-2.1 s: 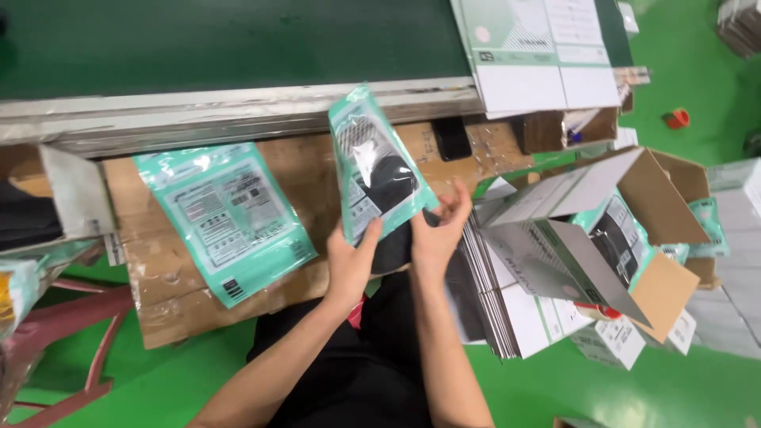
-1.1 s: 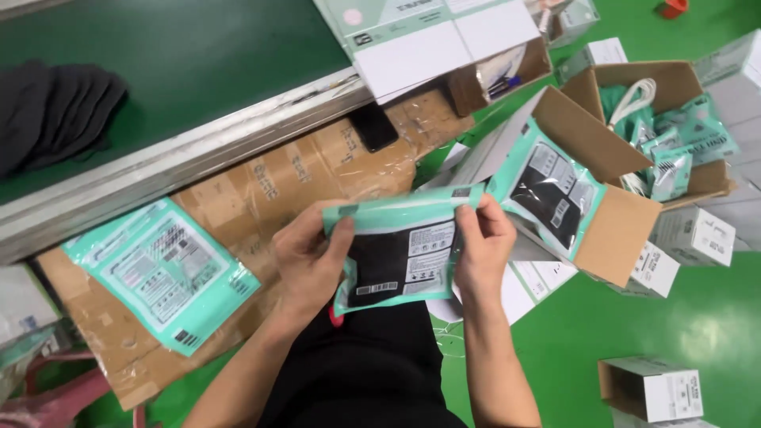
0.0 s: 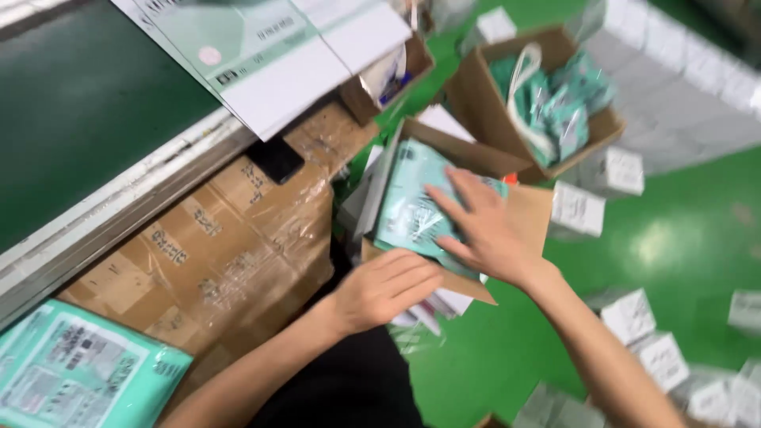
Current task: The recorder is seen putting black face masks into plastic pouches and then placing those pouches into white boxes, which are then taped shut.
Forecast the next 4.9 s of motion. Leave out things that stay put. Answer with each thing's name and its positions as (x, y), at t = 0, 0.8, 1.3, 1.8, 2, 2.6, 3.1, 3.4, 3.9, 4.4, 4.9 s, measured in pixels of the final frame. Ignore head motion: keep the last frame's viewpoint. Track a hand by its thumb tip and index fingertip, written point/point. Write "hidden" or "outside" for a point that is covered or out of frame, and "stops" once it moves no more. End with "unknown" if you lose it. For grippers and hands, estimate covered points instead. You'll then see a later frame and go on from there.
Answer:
white cardboard box: (440, 214) (436, 222) (429, 231) (439, 224) (437, 220) (444, 217) (440, 220) (447, 222) (440, 208) (426, 197) (438, 198)
black fabric scrap: hidden hidden hidden hidden hidden (445, 142) (432, 185) stops
orange tape dispenser: (510, 181) (510, 181) (510, 181) (510, 181) (510, 181) (510, 181) (499, 195) (562, 183) (503, 222) (489, 211) (477, 203)
left hand: (411, 288)/(424, 269) (472, 247)/(491, 189) (402, 227)/(412, 209) (406, 209)/(407, 161) (404, 204)/(403, 159) (412, 204)/(408, 162) (413, 210)/(415, 172) (413, 208)/(418, 179) (431, 205)/(418, 163) (383, 160)/(378, 171) (434, 223)/(404, 139)
right hand: (440, 239)/(434, 188) (509, 237)/(485, 234) (439, 193)/(441, 170) (436, 123)/(435, 123) (391, 86)/(401, 82) (455, 141)/(452, 137) (490, 215)/(503, 207) (573, 195)/(562, 179) (536, 217)/(524, 221) (516, 208)/(513, 209) (508, 203)/(505, 206)

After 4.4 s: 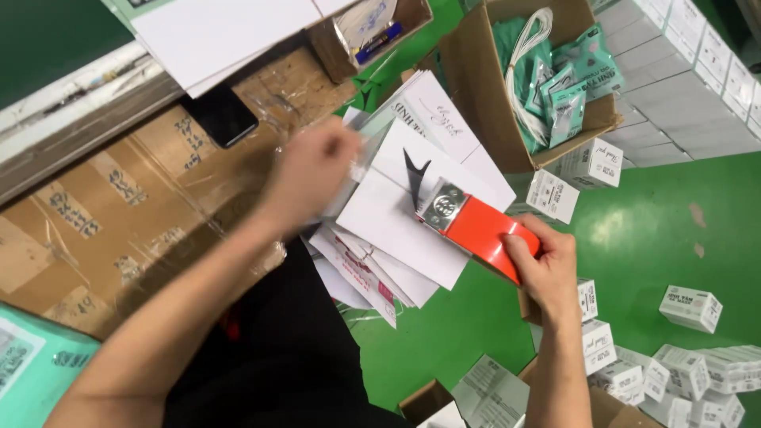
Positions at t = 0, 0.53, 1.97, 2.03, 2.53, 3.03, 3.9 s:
white cardboard box: (410, 202) (423, 206) outside hidden hidden hidden hidden
orange tape dispenser: (478, 229) (469, 219) (651, 199) (577, 219) (465, 244) (507, 230) (530, 278)
white cardboard box with thank-you print: (442, 131) (442, 131) (442, 131) (442, 131) (428, 203) (406, 135) (494, 255)
left hand: (366, 148)/(358, 160) (414, 234)/(396, 129) (477, 72)/(470, 36) (455, 128)/(468, 99) (404, 153)/(395, 140) (368, 171)/(355, 170) (429, 335)/(449, 260)
right hand: (509, 233)/(504, 230) (501, 225)/(497, 225) (634, 203)/(613, 189) (584, 227)/(567, 202) (484, 254)/(463, 240) (479, 242)/(498, 235) unknown

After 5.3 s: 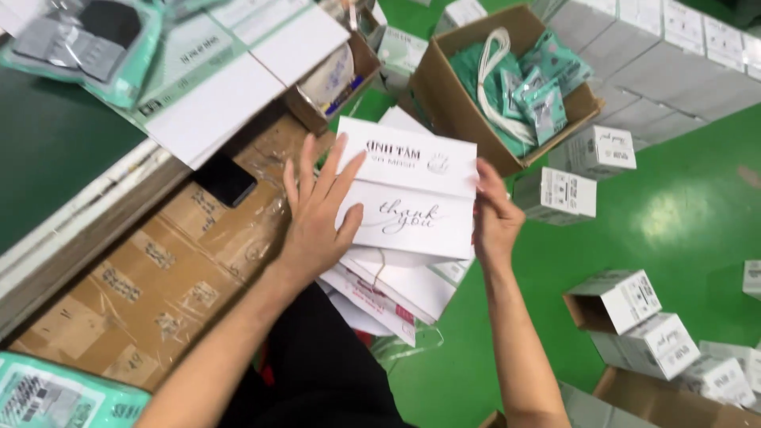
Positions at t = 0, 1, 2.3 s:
orange tape dispenser: hidden (497, 180) (390, 200)
white cardboard box with thank-you print: (407, 190) (387, 202) (354, 236)
left hand: (359, 205)/(348, 151) (419, 164)/(424, 187) (348, 241)/(318, 131)
right hand: (481, 193)/(478, 178) (542, 173)/(518, 171) (435, 175)/(436, 170)

